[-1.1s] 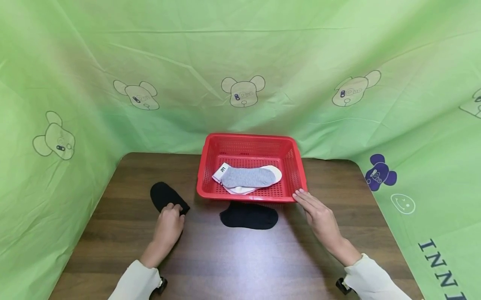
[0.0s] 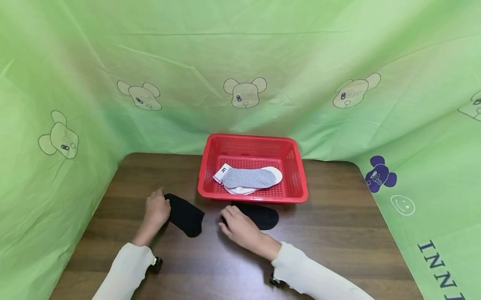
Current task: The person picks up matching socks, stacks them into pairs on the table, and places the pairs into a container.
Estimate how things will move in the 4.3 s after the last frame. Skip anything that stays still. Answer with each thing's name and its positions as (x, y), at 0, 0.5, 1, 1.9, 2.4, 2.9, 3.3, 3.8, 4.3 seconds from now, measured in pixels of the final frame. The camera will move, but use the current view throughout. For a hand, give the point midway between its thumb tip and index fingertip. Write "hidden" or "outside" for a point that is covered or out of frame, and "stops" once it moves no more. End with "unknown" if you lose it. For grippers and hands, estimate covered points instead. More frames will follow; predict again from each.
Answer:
black ankle sock: (183, 214) (185, 217) (186, 219) (243, 237) (251, 243) (252, 244) (254, 245) (258, 249) (249, 245)
left hand: (167, 195) (170, 203) (177, 212) (225, 233) (234, 236) (231, 237) (235, 232) (266, 238) (258, 238)
right hand: (223, 221) (203, 216) (205, 220) (264, 230) (276, 239) (276, 239) (276, 240) (266, 235) (263, 233)

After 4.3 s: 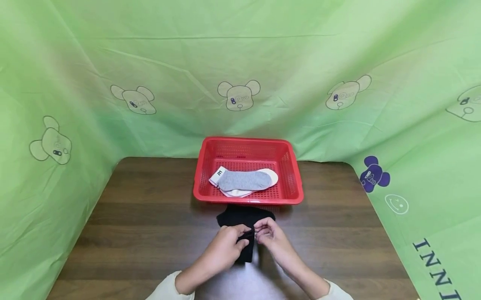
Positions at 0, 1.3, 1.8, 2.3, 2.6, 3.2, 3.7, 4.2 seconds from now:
black ankle sock: (246, 247) (244, 227) (246, 219) (247, 220) (247, 224) (245, 227) (245, 181) (247, 177)
black ankle sock: (246, 216) (246, 216) (246, 218) (247, 221) (247, 222) (245, 224) (245, 181) (249, 178)
left hand: (255, 240) (227, 220) (229, 212) (229, 216) (229, 220) (226, 222) (224, 176) (227, 175)
right hand: (259, 235) (274, 221) (274, 215) (272, 217) (272, 221) (275, 223) (276, 176) (274, 172)

